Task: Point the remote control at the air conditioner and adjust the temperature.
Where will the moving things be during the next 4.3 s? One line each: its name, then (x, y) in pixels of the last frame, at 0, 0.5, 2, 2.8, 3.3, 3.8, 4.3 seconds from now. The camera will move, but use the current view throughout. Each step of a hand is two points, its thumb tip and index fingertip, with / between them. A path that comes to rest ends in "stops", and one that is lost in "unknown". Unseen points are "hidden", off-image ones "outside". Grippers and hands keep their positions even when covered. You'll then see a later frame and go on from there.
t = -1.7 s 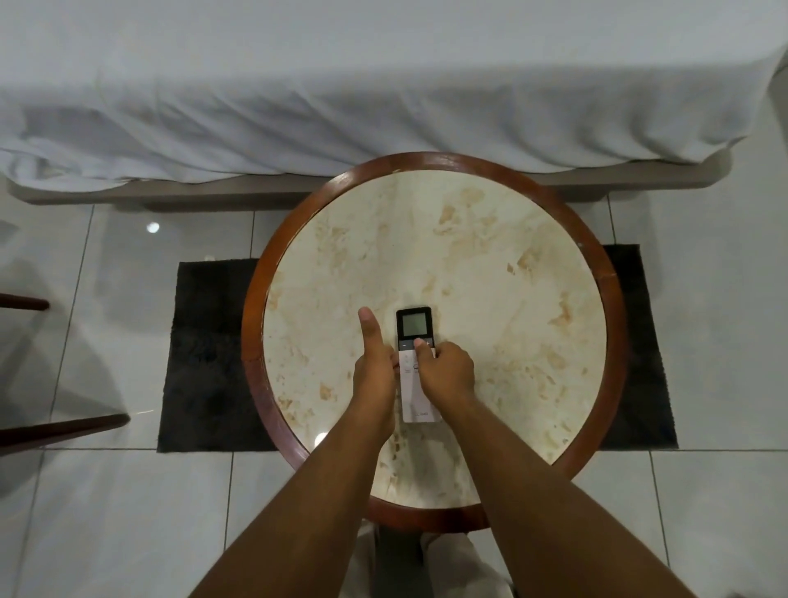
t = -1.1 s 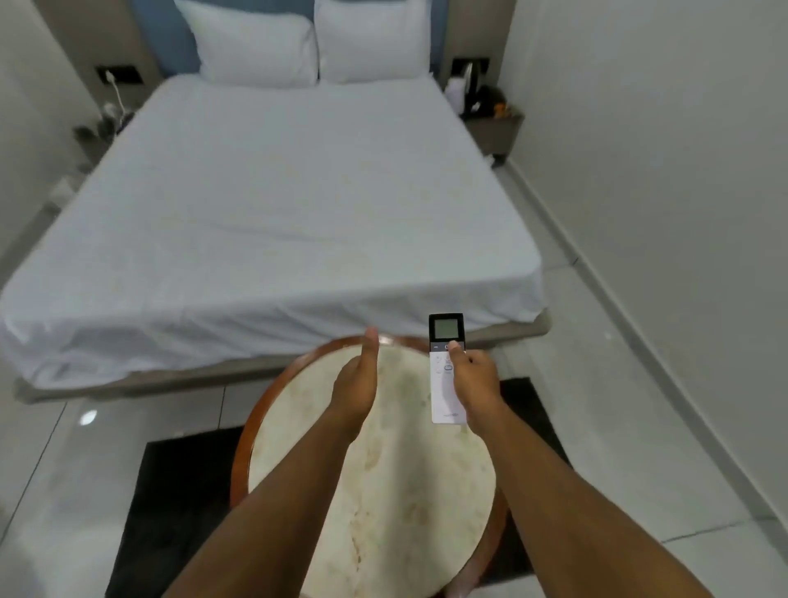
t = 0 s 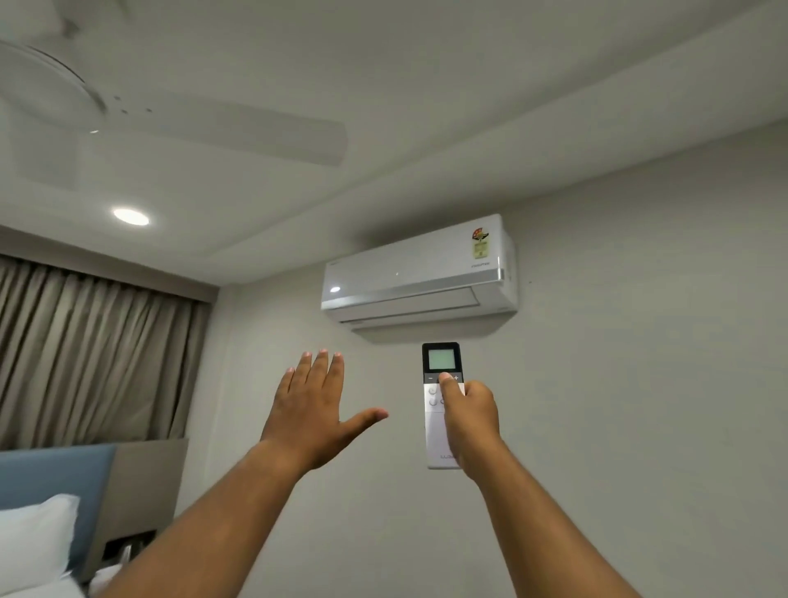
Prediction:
white remote control with black display: (443, 406) (461, 382) (454, 367) (449, 376) stops
left hand: (380, 410)/(335, 348) (397, 392)/(355, 328) (381, 384)/(340, 311) (386, 389)/(343, 317) (379, 393)/(334, 319) (377, 394)/(334, 327) (378, 394)/(336, 327)
right hand: (450, 375)/(456, 402) (468, 359)/(462, 375) (454, 355)/(446, 346) (447, 361)/(441, 350) stops

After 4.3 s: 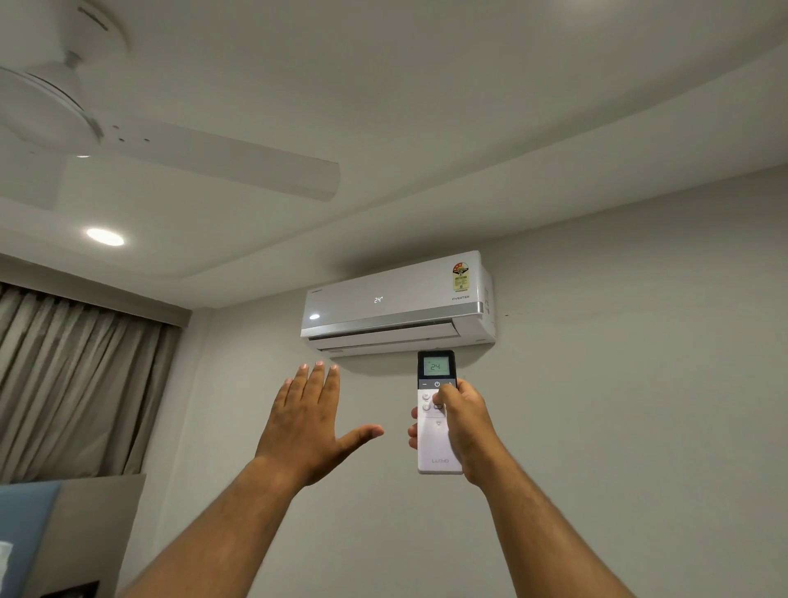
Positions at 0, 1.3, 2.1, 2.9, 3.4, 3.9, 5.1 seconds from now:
white remote control with black display: (437, 412) (447, 418) (448, 418) (450, 414) (451, 417) (452, 412) (452, 421)
right hand: (435, 398)/(431, 389) (444, 403)/(440, 395) (444, 398)/(442, 393) (447, 393)/(446, 389) (449, 399)/(447, 394) (451, 391)/(445, 390) (451, 403)/(447, 397)

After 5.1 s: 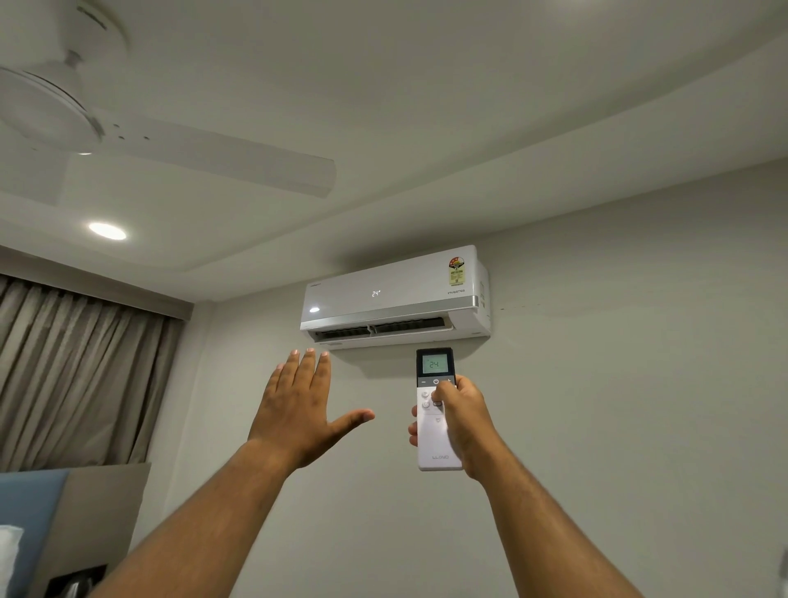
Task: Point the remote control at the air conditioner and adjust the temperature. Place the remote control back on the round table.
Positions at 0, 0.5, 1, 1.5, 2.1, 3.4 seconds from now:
white remote control with black display: (436, 409) (428, 418) (395, 434) (236, 545) outside hidden
left hand: (367, 413)/(322, 347) (366, 413)/(320, 350) (335, 393)/(305, 381) (204, 542)/(214, 539) outside unknown
right hand: (435, 392)/(432, 387) (428, 400)/(423, 396) (403, 420)/(394, 419) (241, 530)/(229, 529) outside unknown

